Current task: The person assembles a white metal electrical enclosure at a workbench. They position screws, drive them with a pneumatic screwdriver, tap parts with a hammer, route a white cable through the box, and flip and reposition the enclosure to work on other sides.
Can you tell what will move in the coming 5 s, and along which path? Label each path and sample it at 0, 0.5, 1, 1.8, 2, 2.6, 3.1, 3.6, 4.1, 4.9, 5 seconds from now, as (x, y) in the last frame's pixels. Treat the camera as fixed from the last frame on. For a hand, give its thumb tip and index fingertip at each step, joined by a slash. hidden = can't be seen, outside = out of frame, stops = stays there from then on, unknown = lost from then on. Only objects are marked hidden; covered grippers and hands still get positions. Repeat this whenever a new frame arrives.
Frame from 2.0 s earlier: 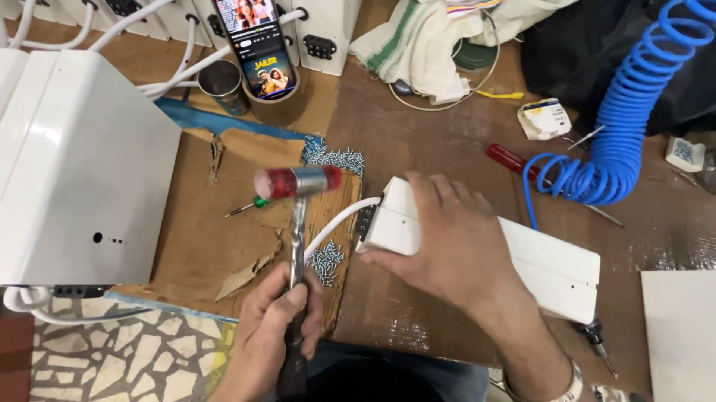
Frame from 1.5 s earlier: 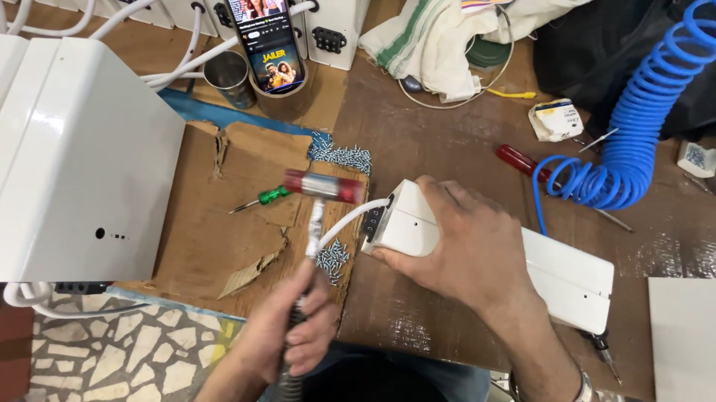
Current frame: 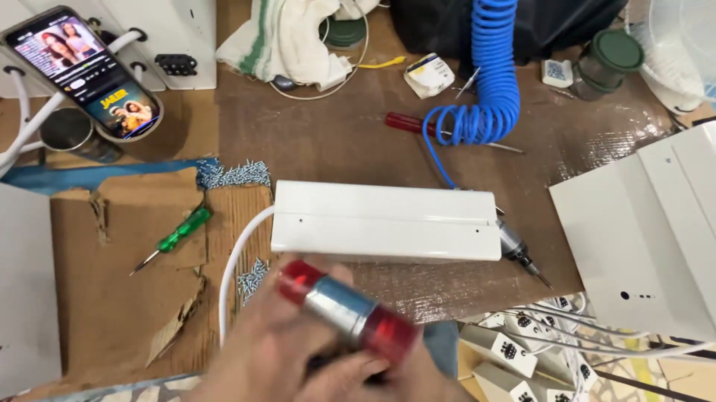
hammer with red-tipped head and black grip: (341, 318) (327, 339) (451, 317) (503, 334) (510, 318) (369, 361) (334, 304) (226, 278) (100, 306) (98, 309) (137, 308)
left hand: (353, 360)/(333, 293) (310, 268)/(297, 189) (391, 267)/(386, 183) (444, 260)/(437, 185) (449, 261)/(435, 194) (319, 261)/(312, 184) (325, 261)/(311, 181) (251, 324)/(270, 308) (227, 301)/(243, 321) (233, 294)/(251, 330) (243, 296)/(260, 324)
right hand: (340, 378)/(344, 340) (364, 340)/(366, 335) (413, 346)/(413, 339) (445, 324)/(437, 338) (457, 323)/(441, 340) (368, 354)/(368, 332) (351, 325)/(349, 328) (249, 335)/(257, 241) (277, 268)/(299, 184) stops

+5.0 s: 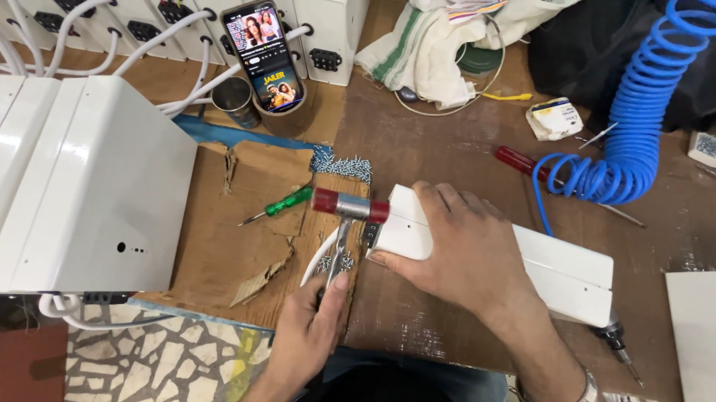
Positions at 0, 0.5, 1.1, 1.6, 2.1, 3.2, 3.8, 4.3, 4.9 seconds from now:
hammer with red-tipped head and black grip: (336, 262) (258, 216) (262, 229) stops
white metal enclosure with white cable: (494, 257) (504, 254) (525, 259) stops
silver pneumatic screwdriver with blue coiled hose: (606, 329) (606, 329) (625, 305) (663, 337) outside outside outside outside outside
small silver screw: hidden hidden hidden hidden hidden hidden (538, 334) (551, 342) (619, 325)
left hand: (337, 275)/(342, 305) (271, 231)/(260, 228) (320, 238)/(316, 216) (354, 248)/(354, 232) (355, 249)/(359, 230) (340, 254)/(345, 246) (521, 337)/(529, 326) (536, 351)/(540, 339) (606, 335)/(634, 283)
right hand: (381, 258)/(423, 188) (431, 251)/(468, 193) (600, 310)/(642, 287) (645, 327)/(624, 317) outside outside outside outside outside

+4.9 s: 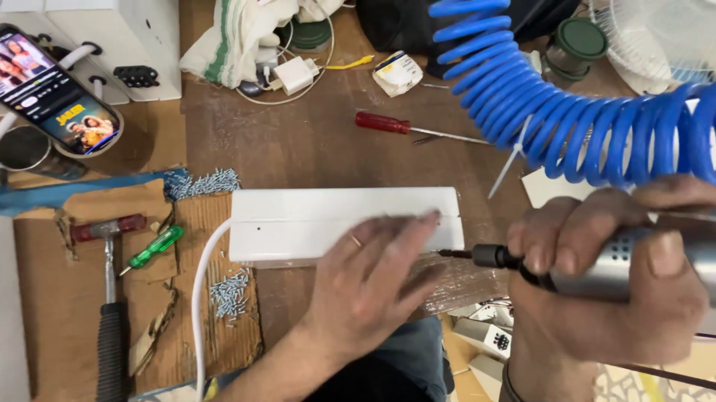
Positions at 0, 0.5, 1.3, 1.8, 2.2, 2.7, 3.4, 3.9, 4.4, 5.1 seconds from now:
white metal enclosure with white cable: (345, 224) (342, 220) (337, 218) (337, 217) (333, 212) (330, 209) (332, 204) (330, 208) (330, 212) (338, 211)
silver pneumatic screwdriver with blue coiled hose: (626, 262) (621, 190) (569, 222) (571, 207) (568, 208) (562, 198) (546, 185) (520, 170) (515, 155) (527, 152)
small silver screw: (436, 252) (449, 219) (431, 217) (431, 215) hidden hidden hidden hidden hidden hidden
left hand: (439, 262)/(429, 212) (429, 252)/(406, 196) (439, 253)/(403, 197) (457, 255)/(412, 185) (454, 254)/(413, 198) (445, 233)/(429, 211) (442, 239)/(427, 205) (435, 219)/(427, 211) (424, 218)/(419, 213) (421, 226)/(413, 220)
right hand: (663, 250)/(641, 210) (616, 171)/(607, 150) (535, 210)/(545, 177) (510, 201)/(521, 162) (514, 204)/(515, 162) (504, 195)/(517, 158) (491, 192)/(502, 156) (460, 183)/(476, 156) (437, 177)/(448, 137) (442, 181)/(449, 152)

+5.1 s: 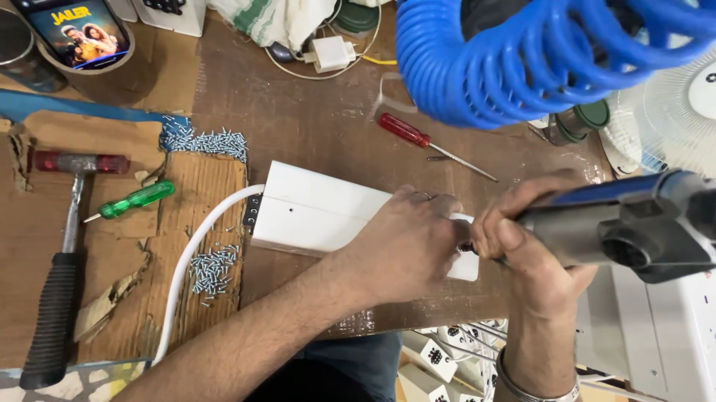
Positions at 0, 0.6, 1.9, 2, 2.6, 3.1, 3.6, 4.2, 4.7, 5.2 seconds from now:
white metal enclosure with white cable: (365, 220) (361, 218) (365, 219) (368, 219) (392, 234) (366, 236) (384, 229) stops
silver pneumatic screwdriver with blue coiled hose: (604, 227) (611, 228) outside (653, 265) (505, 254) (473, 251) (511, 294) (547, 310) (531, 282) (529, 281)
small silver screw: hidden hidden hidden hidden hidden hidden hidden hidden (331, 291) (341, 275)
left hand: (447, 257)/(439, 249) (453, 281)/(452, 246) (453, 284)/(461, 231) (452, 288)/(466, 244) (339, 274)/(343, 234) (253, 262)/(237, 217) (223, 276)/(225, 263) (220, 285)/(234, 260) (311, 293)/(311, 256) (321, 281)/(320, 259)
right hand: (507, 228)/(516, 200) (516, 227)/(521, 197) (664, 243)/(683, 221) (597, 248)/(616, 236) (484, 260)/(513, 265) (462, 259)/(488, 260) (525, 268)/(507, 267) (564, 293)/(563, 273) (587, 265)/(580, 236) unknown

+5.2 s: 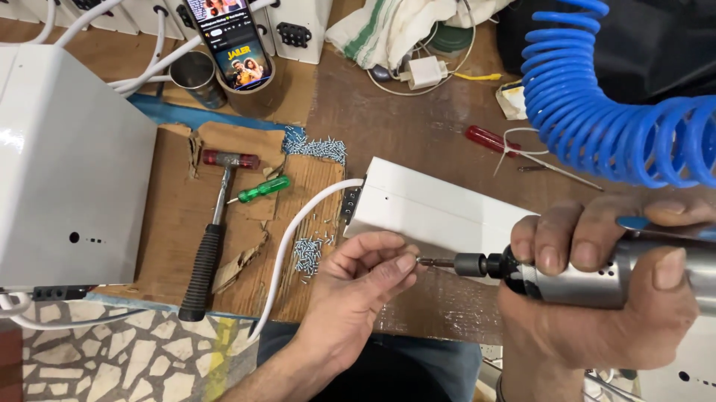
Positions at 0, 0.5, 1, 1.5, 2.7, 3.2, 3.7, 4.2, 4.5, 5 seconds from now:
white metal enclosure with white cable: (459, 220) (459, 220) (459, 220) (450, 234) (470, 236) (468, 235) stops
silver pneumatic screwdriver with blue coiled hose: (608, 276) (601, 268) (556, 207) (491, 118) (524, 116) (522, 122) (516, 117) (511, 111) (518, 112) (498, 108)
small silver screw: (416, 259) (419, 265) (382, 233) (367, 202) (386, 203) (382, 204) (384, 203) (382, 203) (383, 201) (393, 207)
left hand: (399, 262)/(399, 244) (401, 272)/(400, 247) (386, 244)/(370, 198) (373, 210)/(341, 159) (400, 210)/(371, 174) (398, 211)/(366, 174) (401, 211)/(367, 172) (397, 209)/(366, 169) stops

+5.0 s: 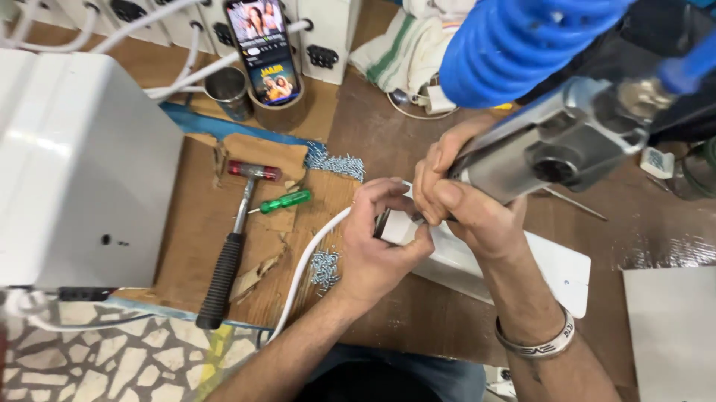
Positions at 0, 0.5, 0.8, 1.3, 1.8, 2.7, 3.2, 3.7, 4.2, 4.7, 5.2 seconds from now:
white metal enclosure with white cable: (483, 255) (501, 272) (498, 263) (492, 269) (434, 332) (474, 326) (445, 320) (451, 323) (486, 321) (442, 285) (581, 290)
silver pneumatic screwdriver with blue coiled hose: (537, 145) outside (651, 313) (589, 301) (576, 303) stops
small silver screw: (423, 227) (433, 233) (440, 237) (440, 237) hidden hidden hidden hidden hidden hidden hidden
left hand: (428, 230)/(400, 187) (421, 237)/(404, 189) (420, 241)/(384, 191) (414, 257)/(378, 195) (360, 322)/(331, 298) (372, 315)/(372, 277) (376, 333)/(365, 277) unknown
right hand: (446, 194)/(444, 155) outside (623, 313)/(657, 317) (580, 301)/(598, 299) (510, 349)/(497, 334) (537, 373)/(560, 305) (528, 344)/(509, 317) (510, 371)/(524, 306) (513, 364)/(546, 307) (683, 389)/(662, 371) outside

